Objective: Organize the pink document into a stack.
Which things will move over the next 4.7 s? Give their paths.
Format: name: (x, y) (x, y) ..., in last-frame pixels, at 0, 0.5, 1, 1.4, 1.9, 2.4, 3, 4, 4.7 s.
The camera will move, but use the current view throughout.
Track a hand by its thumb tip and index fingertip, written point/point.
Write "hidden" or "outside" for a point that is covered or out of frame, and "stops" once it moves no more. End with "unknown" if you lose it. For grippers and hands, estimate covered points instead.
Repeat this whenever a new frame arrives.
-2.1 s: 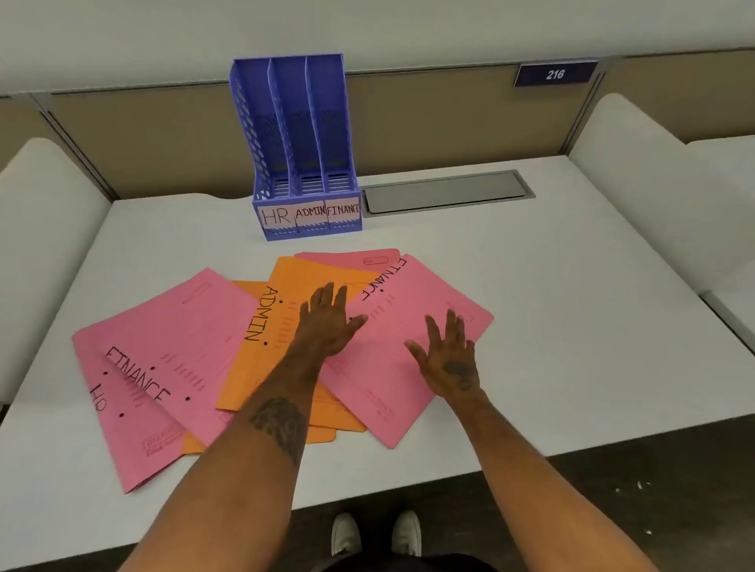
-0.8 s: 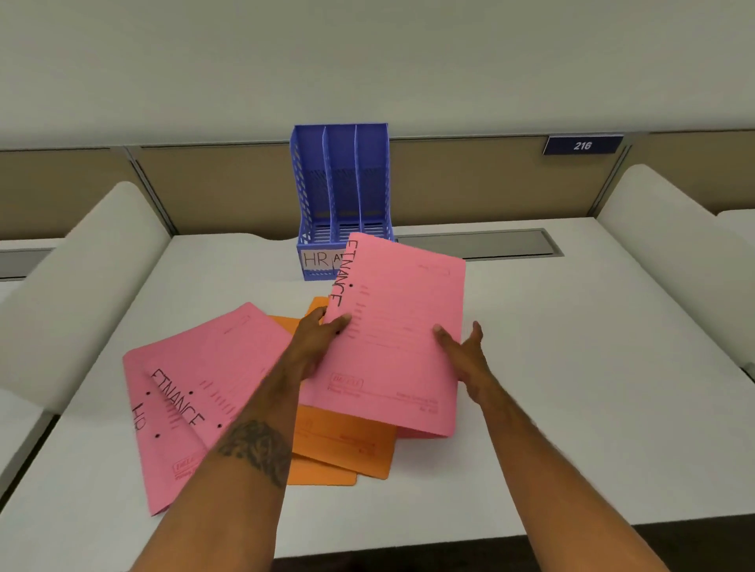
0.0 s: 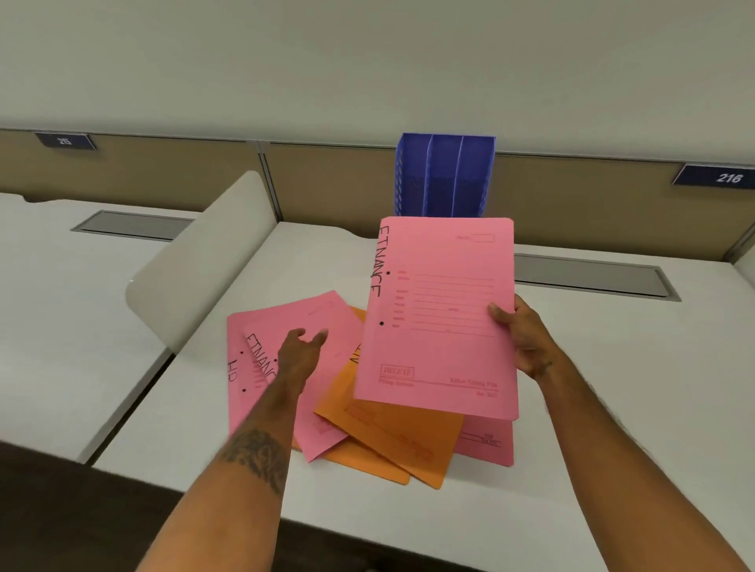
pink FINANCE folder: (440, 316) (433, 309) (438, 315) (450, 302) (471, 300) (492, 307) (521, 358) hidden hidden
pink FINANCE folder: (313, 368) (302, 365) (302, 332) (293, 251) (369, 266) (407, 298) (445, 316) (673, 429) (674, 436)
left hand: (326, 329)/(303, 332) (299, 371)/(262, 383) (282, 327)/(261, 317) (265, 222)/(261, 214) (326, 229)/(336, 230) (358, 262)/(366, 261) (390, 268)/(402, 268) (619, 407)/(605, 388) (629, 408)/(604, 398)
right hand: (486, 306)/(484, 294) (476, 298)/(475, 289) (483, 305)/(483, 295) (499, 293)/(500, 283) (496, 287)/(497, 276) (487, 279)/(475, 274) (507, 293)/(494, 298) (741, 423)/(725, 421) (740, 432)/(739, 428)

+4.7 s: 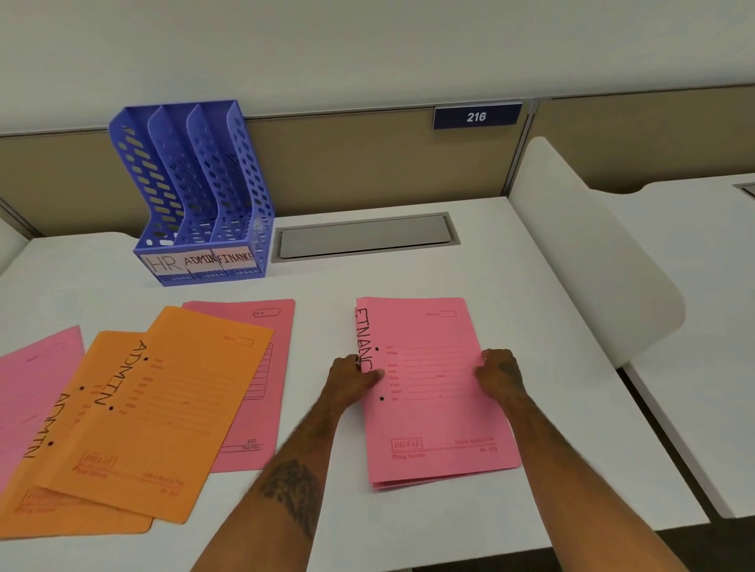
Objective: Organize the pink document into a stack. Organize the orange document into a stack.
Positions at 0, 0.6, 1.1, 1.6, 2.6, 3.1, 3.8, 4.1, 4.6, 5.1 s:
orange ADMIN folder: (165, 410) (165, 410) (165, 410) (165, 410) (155, 402) (124, 328) (168, 316) (177, 331) (165, 330) (163, 322)
orange ADMIN folder: (65, 442) (65, 442) (65, 442) (65, 442) (65, 442) (65, 442) (52, 448) (59, 452) (19, 443) outside
left hand: (383, 371)/(371, 364) (249, 354)/(220, 316) (98, 385)/(74, 340) (100, 406)/(95, 360) (94, 381)/(93, 362) (20, 316)/(53, 302) (70, 387)/(51, 382) (83, 427)/(42, 409) (37, 400)/(33, 405) outside
right hand: (481, 364)/(487, 358) (330, 316)/(357, 284) (186, 359)/(228, 321) (152, 399)/(199, 360) (169, 404)/(218, 376) (167, 306)/(189, 308) (187, 310)/(213, 295) (192, 322)/(215, 308) (178, 324)/(206, 309) (177, 315)/(206, 299)

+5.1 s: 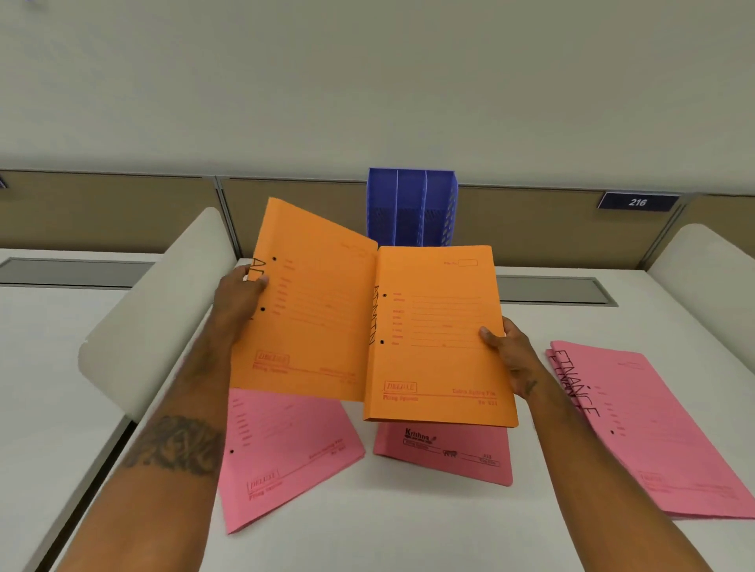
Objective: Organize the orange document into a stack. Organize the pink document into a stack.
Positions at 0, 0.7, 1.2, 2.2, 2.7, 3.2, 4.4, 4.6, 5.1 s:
orange ADMIN folder: (438, 334) (467, 329) hidden hidden hidden hidden hidden hidden hidden
orange ADMIN folder: (309, 304) (385, 314) (415, 333) (499, 364) (546, 386) (532, 391) (504, 418) stops
pink HR folder with black print: (444, 446) (444, 446) (444, 446) (406, 386) (439, 388) (429, 360) (389, 339) (391, 338) (397, 335)
left hand: (264, 273)/(265, 270) (328, 289)/(338, 293) (350, 293)/(359, 290) (410, 394)/(376, 390) (421, 422)/(397, 410) (383, 397)/(376, 379) (335, 382)/(326, 364) (339, 381)/(329, 364) (342, 380)/(332, 361)
right hand: (480, 327)/(485, 319) (477, 318)/(476, 311) (494, 313)/(462, 322) (549, 358)/(551, 349) (594, 382)/(591, 374) (575, 381)/(571, 375) (539, 407)/(552, 399) (541, 410)/(556, 402) (456, 339)/(456, 341)

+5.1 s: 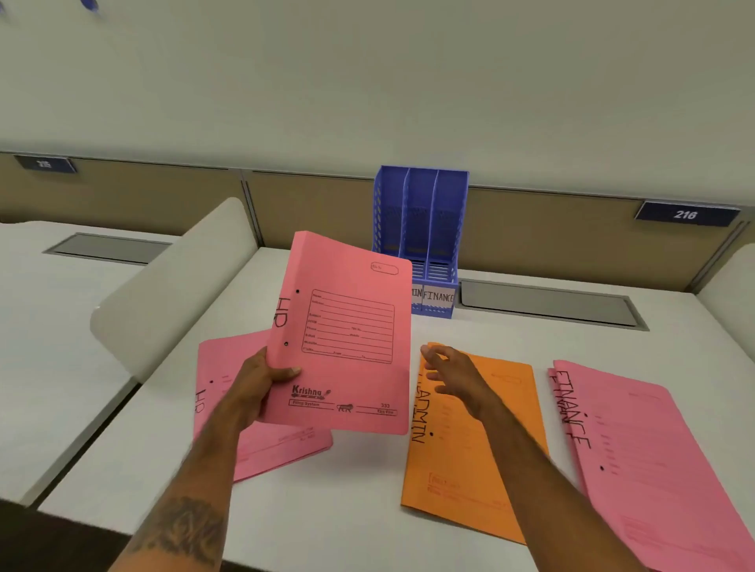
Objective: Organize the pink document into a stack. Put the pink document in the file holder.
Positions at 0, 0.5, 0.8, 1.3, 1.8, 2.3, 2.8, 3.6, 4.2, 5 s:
pink HR folder with black print: (344, 334) (250, 349) (223, 374) (235, 396) (267, 390) (322, 395) (324, 401) (330, 371) (351, 284) (361, 238)
pink HR folder with red print: (254, 413) (254, 413) (254, 413) (273, 482) (287, 485) (328, 490) (331, 498) (368, 406) stops
left hand: (301, 373)/(296, 354) (214, 387)/(202, 372) (194, 408)/(179, 401) (200, 436)/(187, 423) (224, 416)/(221, 391) (282, 405)/(282, 382) (289, 399)/(260, 382) (302, 367)/(292, 344) (338, 319)/(329, 302) (364, 311)/(344, 275)
right hand: (423, 346)/(429, 348) (309, 355)/(312, 347) (281, 372)/(294, 363) (291, 391)/(303, 374) (321, 393)/(326, 398) (373, 403)/(385, 406) (382, 417)/(395, 407) (375, 376)/(397, 368) (348, 182)/(376, 176) (346, 154)/(381, 155)

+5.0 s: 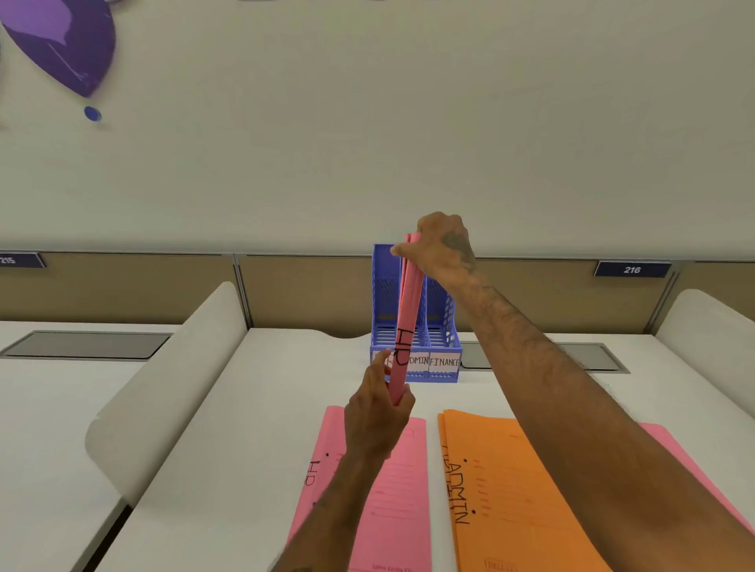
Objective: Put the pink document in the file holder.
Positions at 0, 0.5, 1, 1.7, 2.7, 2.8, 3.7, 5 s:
pink HR folder with black print: (407, 318) (389, 259) (376, 240) (373, 255) (368, 276) (369, 276) (377, 287) (377, 287)
pink HR folder with red print: (377, 501) (377, 501) (377, 501) (377, 501) (377, 501) (377, 501) (377, 508) (391, 413)
left hand: (411, 388)/(386, 353) (383, 394)/(366, 343) (380, 387)/(374, 342) (379, 387)/(375, 342) (369, 398)/(359, 352) (367, 400)/(355, 354) (340, 489)/(309, 455) (373, 428)/(363, 406)
right hand: (390, 246)/(420, 246) (399, 198)/(407, 202) (385, 211)/(394, 215) (380, 224)/(386, 227) (368, 271)/(388, 258) (370, 278)/(390, 263) (384, 471)/(408, 451) (373, 361)/(401, 347)

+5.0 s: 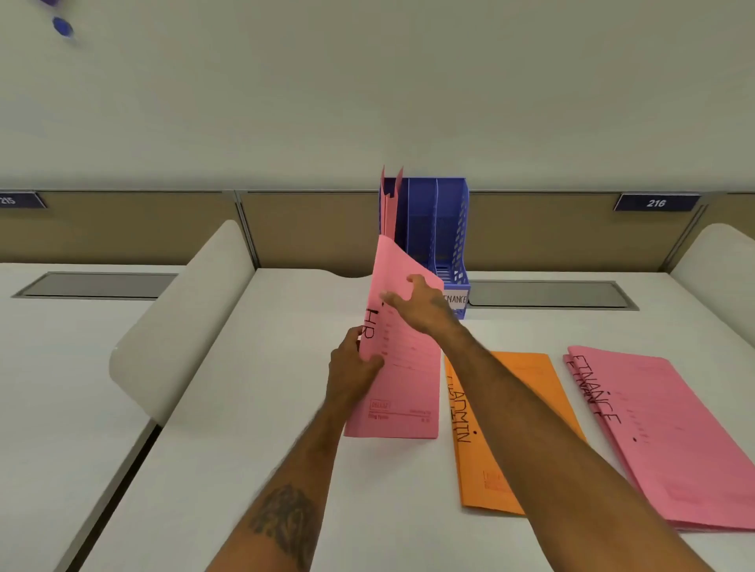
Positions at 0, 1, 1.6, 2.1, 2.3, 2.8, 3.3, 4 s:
pink HR folder with black print: (389, 206) (389, 206) (387, 202) (380, 209) (380, 210) (381, 215) (382, 217) (386, 222)
pink HR folder with red print: (399, 344) (426, 244) (415, 198) (403, 194) (402, 201) (397, 223) (395, 220) (406, 222)
left hand: (382, 354)/(372, 335) (404, 269)/(383, 237) (402, 225)/(401, 187) (383, 228)/(375, 189) (385, 226)/(376, 191) (384, 221)/(379, 194) (381, 230)/(375, 192) (414, 305)/(405, 257)
right hand: (381, 290)/(410, 278) (425, 163)/(438, 164) (420, 146)/(427, 142) (404, 160)/(412, 156) (401, 174)/(409, 174) (390, 204)/(402, 202) (384, 236)/(402, 204) (448, 288)/(475, 262)

